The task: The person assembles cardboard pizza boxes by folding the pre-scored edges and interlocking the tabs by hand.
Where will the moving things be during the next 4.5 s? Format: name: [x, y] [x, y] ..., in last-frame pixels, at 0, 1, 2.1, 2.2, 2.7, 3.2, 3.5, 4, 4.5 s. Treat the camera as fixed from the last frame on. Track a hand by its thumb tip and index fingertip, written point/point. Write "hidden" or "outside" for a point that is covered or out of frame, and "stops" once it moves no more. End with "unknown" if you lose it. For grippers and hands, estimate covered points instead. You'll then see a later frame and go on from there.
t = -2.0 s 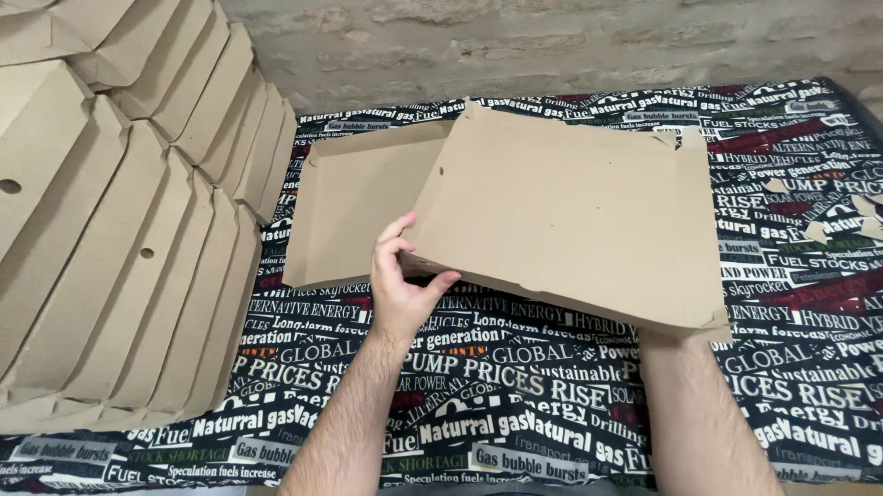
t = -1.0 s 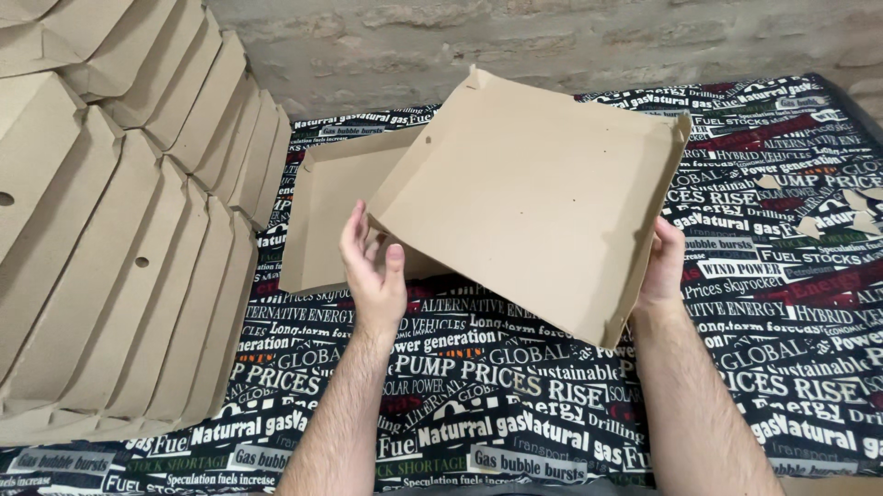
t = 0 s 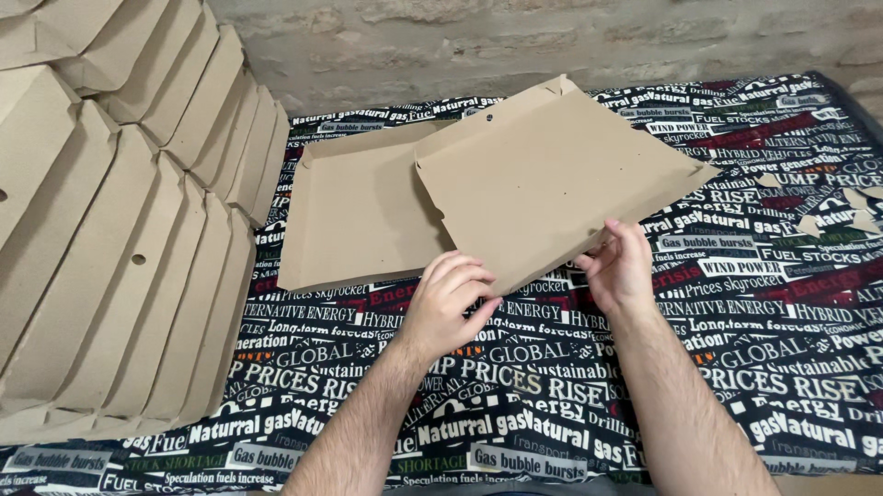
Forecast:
cardboard pizza box lid: [552, 182] [544, 182] [527, 169] [527, 173] [529, 217] [539, 210] [557, 179] [551, 185] [551, 190]
left hand: [500, 300]/[492, 297] [492, 286]/[489, 287] [406, 233]/[396, 223] [392, 233]/[388, 226] [388, 237]/[389, 227] [368, 222]/[383, 219] [426, 245]/[399, 227] [526, 309]/[517, 301] [520, 309]/[511, 312]
right hand: [608, 218]/[618, 228] [589, 225]/[590, 219] [706, 225]/[624, 178] [719, 216]/[647, 174] [667, 213]/[656, 224] [660, 202]/[622, 206] [657, 204]/[631, 202] [614, 213]/[593, 207] [627, 211]/[600, 203]

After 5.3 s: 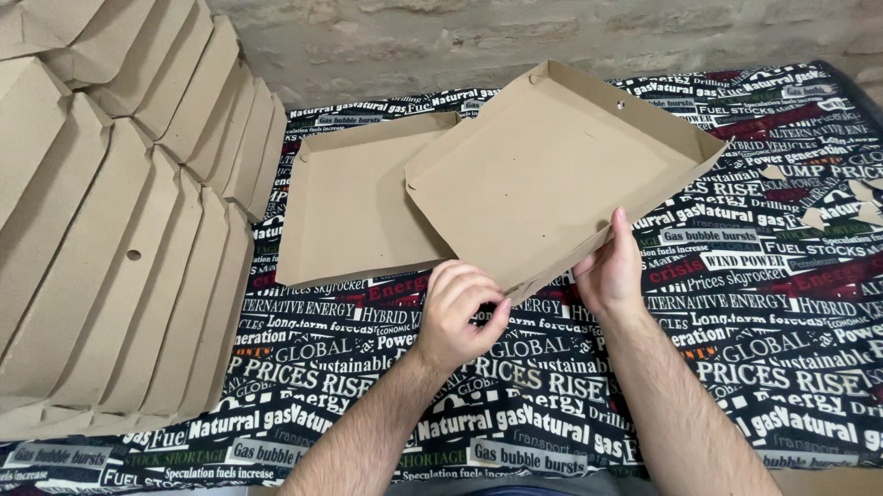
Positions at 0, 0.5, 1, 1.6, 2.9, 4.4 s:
cardboard pizza box lid: [555, 179] [551, 167] [561, 165] [541, 165] [544, 198] [552, 168]
left hand: [512, 299]/[503, 303] [514, 296]/[508, 298] [512, 296]/[499, 291] [445, 257]/[446, 245] [355, 228]/[417, 224] [492, 285]/[488, 288]
right hand: [618, 209]/[595, 201] [605, 224]/[589, 217] [617, 228]/[601, 222] [602, 224]/[587, 211] [672, 201]/[643, 208] [605, 218]/[608, 208]

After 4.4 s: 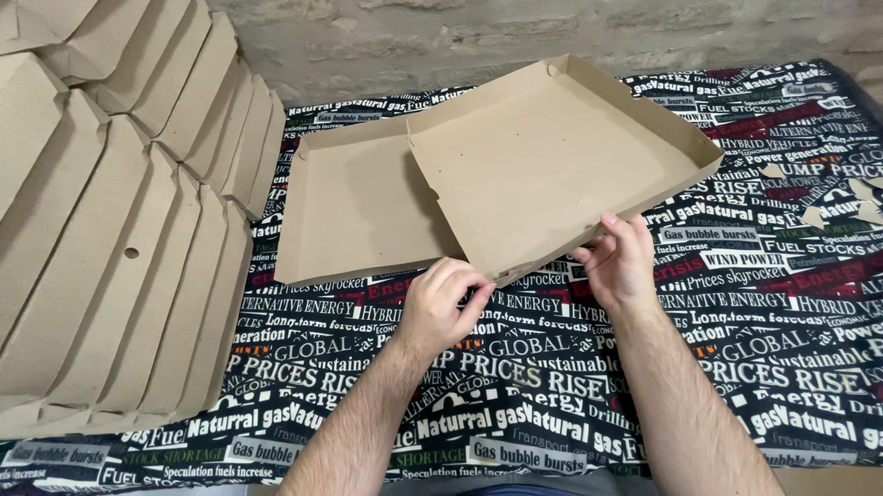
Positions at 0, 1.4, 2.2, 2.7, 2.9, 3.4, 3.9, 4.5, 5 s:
cardboard pizza box lid: [552, 165] [535, 155] [533, 206] [609, 145] [652, 128] [599, 70] [478, 62] [343, 135] [363, 184]
cardboard pizza box base tray: [370, 200] [370, 200] [370, 200] [370, 200] [370, 200] [358, 210] [343, 213] [331, 226] [303, 277]
left hand: [492, 282]/[487, 285] [454, 245]/[446, 237] [394, 238]/[405, 221] [307, 226]/[314, 217] [276, 253]/[272, 252] [317, 288]/[306, 276] [313, 285]/[310, 281] [316, 285]/[311, 277] [310, 284]/[271, 260]
right hand: [605, 215]/[608, 206] [588, 232]/[591, 205] [663, 212]/[642, 215] [707, 200]/[686, 188] [711, 203]/[707, 201] [650, 116]/[653, 133] [501, 63]/[513, 32] [376, 155]/[371, 122] [375, 234]/[359, 201]

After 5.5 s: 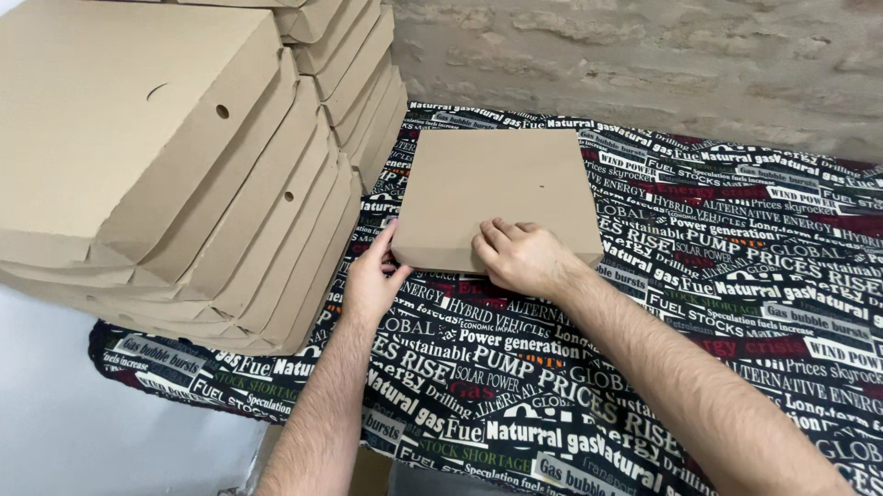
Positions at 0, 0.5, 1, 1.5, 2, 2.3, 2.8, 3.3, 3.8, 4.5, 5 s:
cardboard pizza box lid: [497, 196] [498, 194] [497, 196] [493, 201] [493, 203] [498, 207] [496, 198] [432, 101] outside [47, 89] [61, 48]
left hand: [409, 269]/[392, 221] [405, 272]/[398, 225] [405, 273]/[396, 228] [399, 256]/[389, 226] [402, 258]/[392, 244] [406, 260]/[393, 247] [450, 242]/[429, 243] [288, 228]/[265, 189] outside outside [72, 219]/outside
right hand: [488, 262]/[476, 237] [488, 280]/[477, 241] [610, 239]/[594, 265] [579, 261]/[583, 282] [576, 270]/[583, 280] [575, 268]/[582, 285] [569, 261]/[558, 279] [631, 254]/[551, 279] [621, 243]/[549, 276] [614, 240]/[546, 274] [600, 250]/[547, 279]

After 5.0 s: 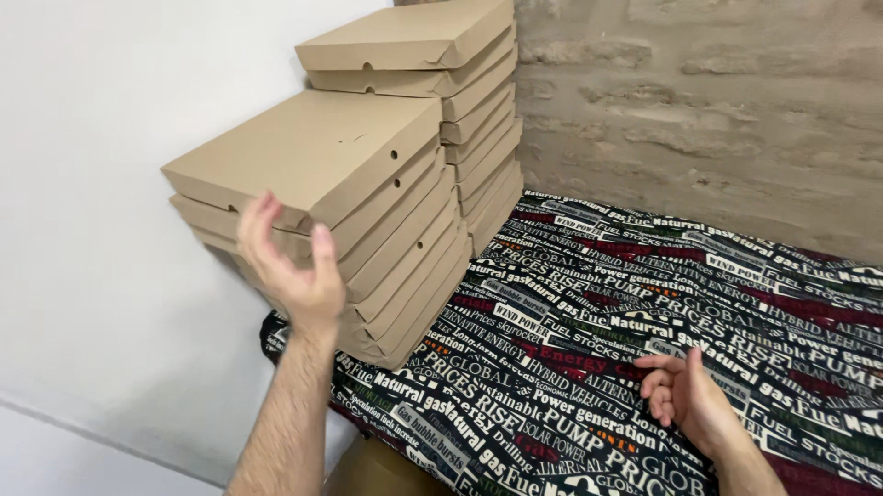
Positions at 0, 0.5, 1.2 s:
left hand: [314, 227]/[273, 203] [612, 380]/[604, 376] [647, 439]/[653, 360]
right hand: [696, 344]/[636, 365] [650, 433]/[667, 443] [649, 441]/[670, 379]

